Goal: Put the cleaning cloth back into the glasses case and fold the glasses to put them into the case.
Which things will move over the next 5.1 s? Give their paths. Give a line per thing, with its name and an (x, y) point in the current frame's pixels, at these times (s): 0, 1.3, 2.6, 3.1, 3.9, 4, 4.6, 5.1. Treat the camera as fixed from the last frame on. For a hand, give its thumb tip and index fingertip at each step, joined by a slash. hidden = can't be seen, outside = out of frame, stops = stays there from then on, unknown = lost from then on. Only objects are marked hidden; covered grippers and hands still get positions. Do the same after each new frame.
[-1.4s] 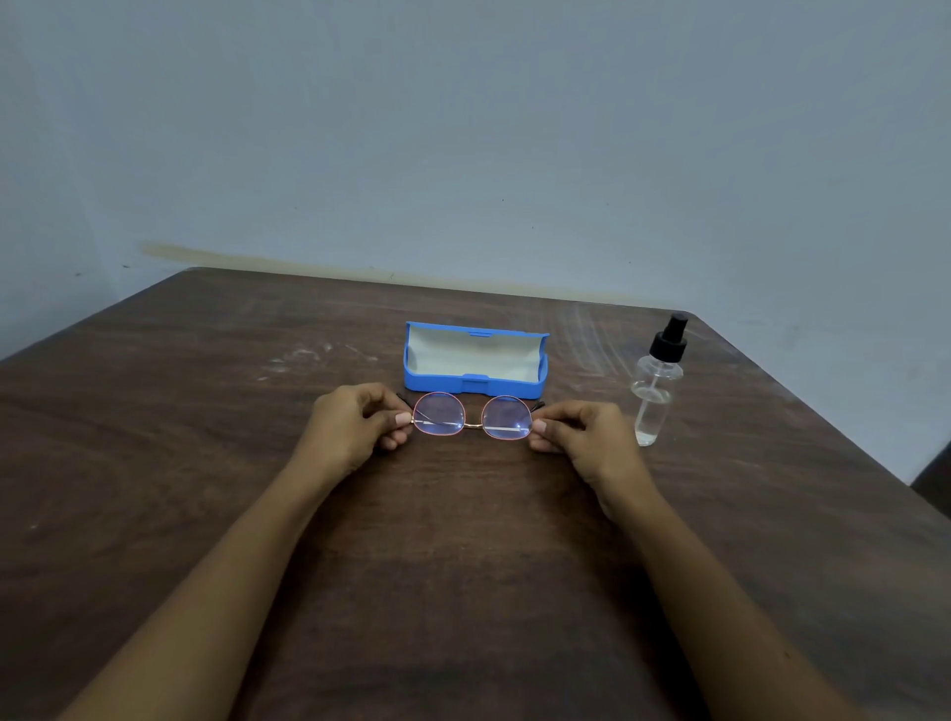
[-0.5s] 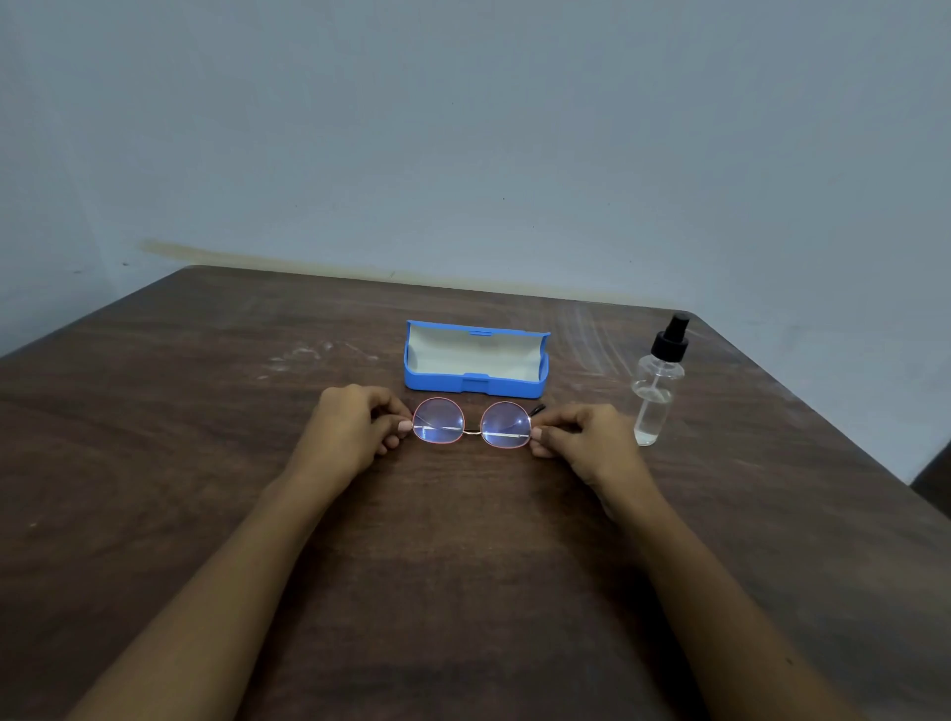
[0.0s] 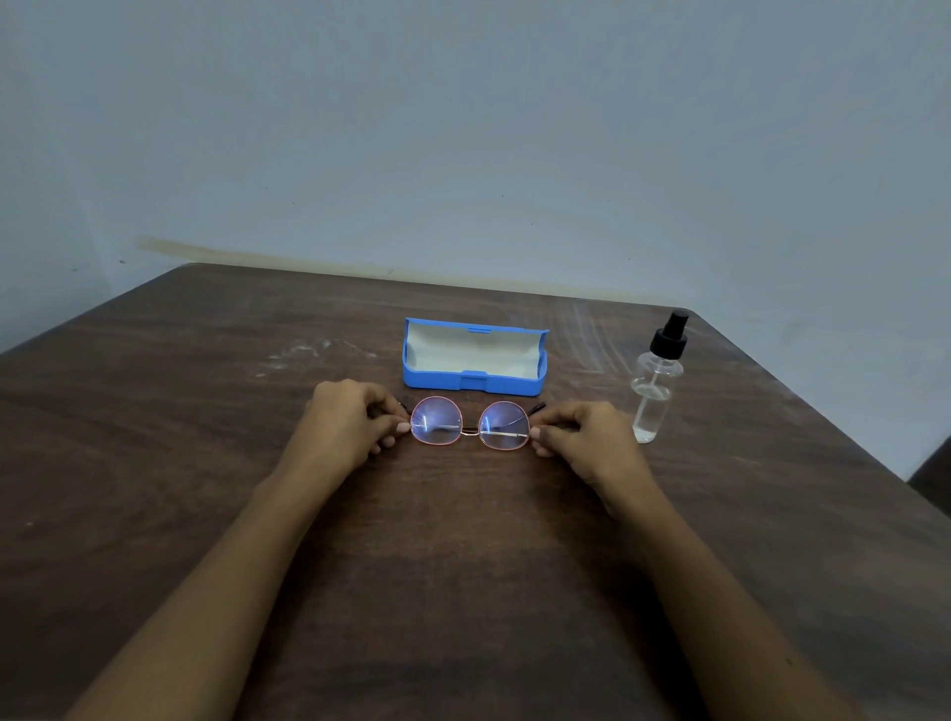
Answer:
yellow cleaning cloth: hidden (623, 464) (564, 394) (481, 364) (474, 350) (474, 349) (474, 361) (476, 362)
left hand: (403, 422)/(407, 421) (642, 462)/(617, 437) (493, 344)/(501, 353) (431, 344)/(425, 340) (422, 329)/(397, 328) (424, 330)/(398, 326) (421, 336)/(413, 332) (432, 355)/(432, 353)
right hand: (537, 427)/(527, 423) (645, 434)/(627, 417) (610, 403)/(611, 386) (542, 359)/(548, 351) (534, 342)/(540, 338) (534, 341)/(540, 338) (534, 345)/(541, 341) (531, 346)/(523, 344)

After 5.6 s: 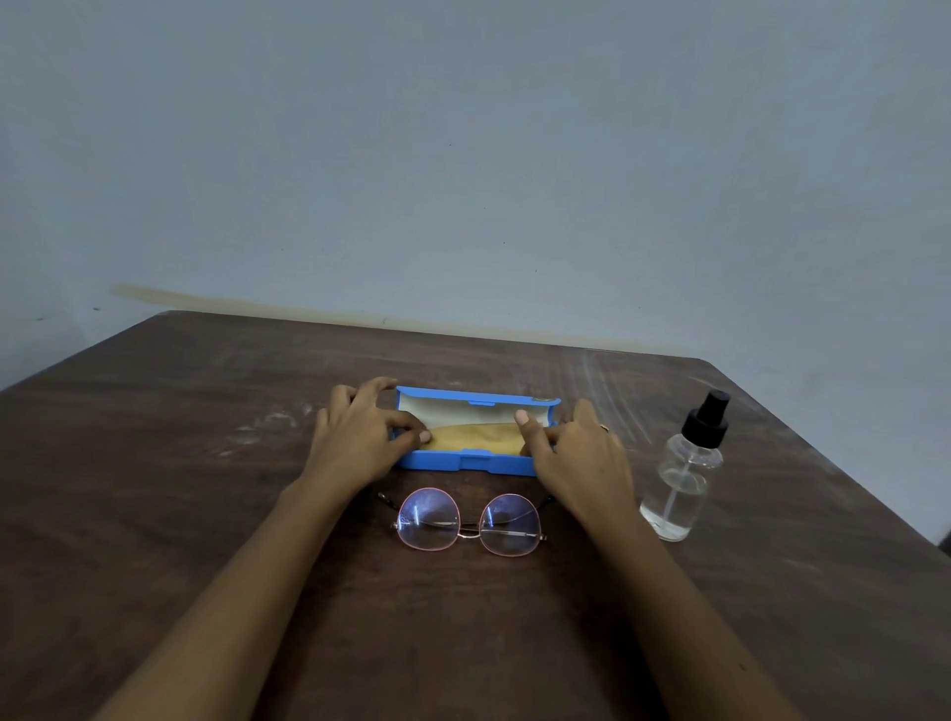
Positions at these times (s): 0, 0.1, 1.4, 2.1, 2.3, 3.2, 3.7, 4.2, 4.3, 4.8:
pink-rimmed glasses: (470, 523) (470, 523) (470, 523) (470, 523) (470, 523) (470, 523) (472, 512) (488, 498) (489, 493) (529, 489)
left hand: (430, 431)/(425, 427) (429, 432)/(426, 428) (423, 428)/(429, 422) (400, 421)/(409, 409) (384, 427)/(394, 412) (382, 545)/(389, 530) (395, 519)/(401, 523) (459, 438)/(464, 439) (543, 439)/(546, 441) (603, 444)/(596, 436)
right hand: (521, 412)/(529, 454) (522, 412)/(528, 451) (528, 418)/(528, 430) (541, 406)/(536, 409) (556, 429)/(543, 418) (548, 543)/(540, 517) (551, 516)/(546, 523) (585, 500)/(569, 502) (592, 500)/(573, 494) (593, 477)/(578, 467)

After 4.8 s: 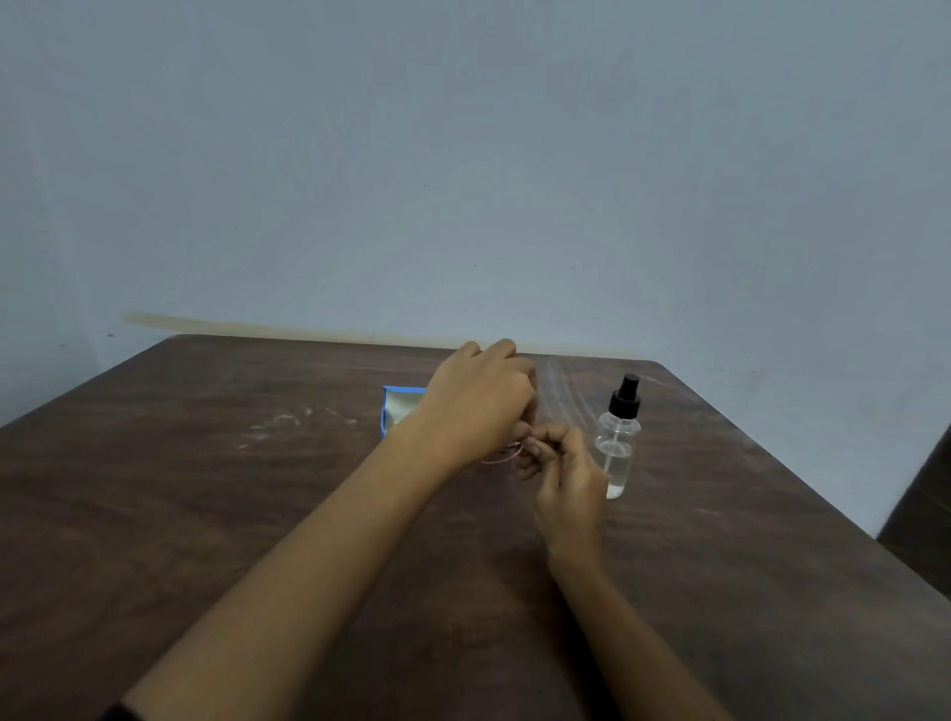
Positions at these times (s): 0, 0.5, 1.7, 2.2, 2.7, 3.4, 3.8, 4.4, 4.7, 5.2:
pink-rimmed glasses: (490, 456) (471, 468) (451, 418) (430, 423) (444, 437) (447, 421) (449, 418) (449, 411) (450, 417) (449, 422)
left hand: (539, 413)/(537, 410) (529, 389)/(518, 389) (429, 345)/(425, 349) (381, 377)/(385, 381) (389, 414)/(385, 432) (392, 412)/(391, 407) (394, 409)/(395, 406) (399, 397)/(395, 393) (400, 402)/(399, 400) (393, 402)/(396, 403)
right hand: (539, 443)/(526, 435) (528, 431)/(527, 422) (500, 467)/(482, 445) (476, 474)/(477, 456) (504, 445)/(499, 431) (502, 422)/(498, 410) (501, 419)/(500, 401) (501, 413)/(500, 400) (501, 419)/(496, 409) (499, 424)/(495, 415)

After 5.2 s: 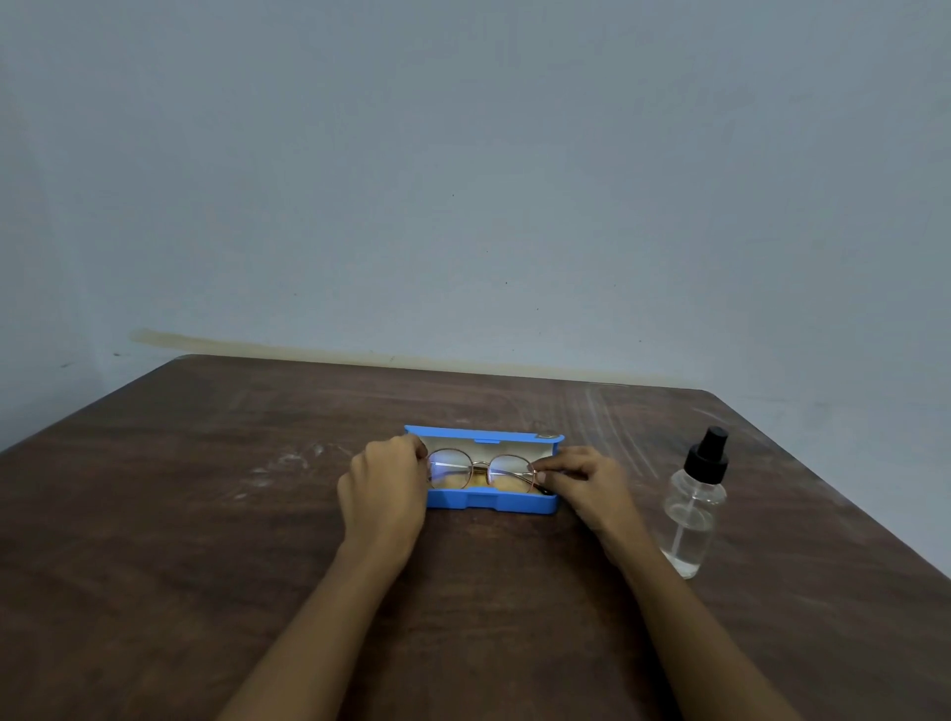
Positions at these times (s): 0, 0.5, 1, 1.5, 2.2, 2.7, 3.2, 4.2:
blue glasses case: (483, 473) (483, 473) (485, 473) (484, 478) (482, 480) (482, 481) (487, 481) (501, 530)
left hand: (415, 447)/(418, 447) (409, 448)/(410, 441) (414, 422)/(424, 411) (414, 448)/(418, 433) (449, 455)/(424, 433) (450, 463)/(421, 437) (448, 461)/(416, 434) (456, 511)/(410, 465)
right hand: (539, 473)/(533, 462) (567, 460)/(555, 453) (552, 435)/(541, 425) (533, 462)/(545, 456) (534, 477)/(523, 447) (534, 486)/(520, 452) (535, 488)/(540, 436) (554, 537)/(585, 484)

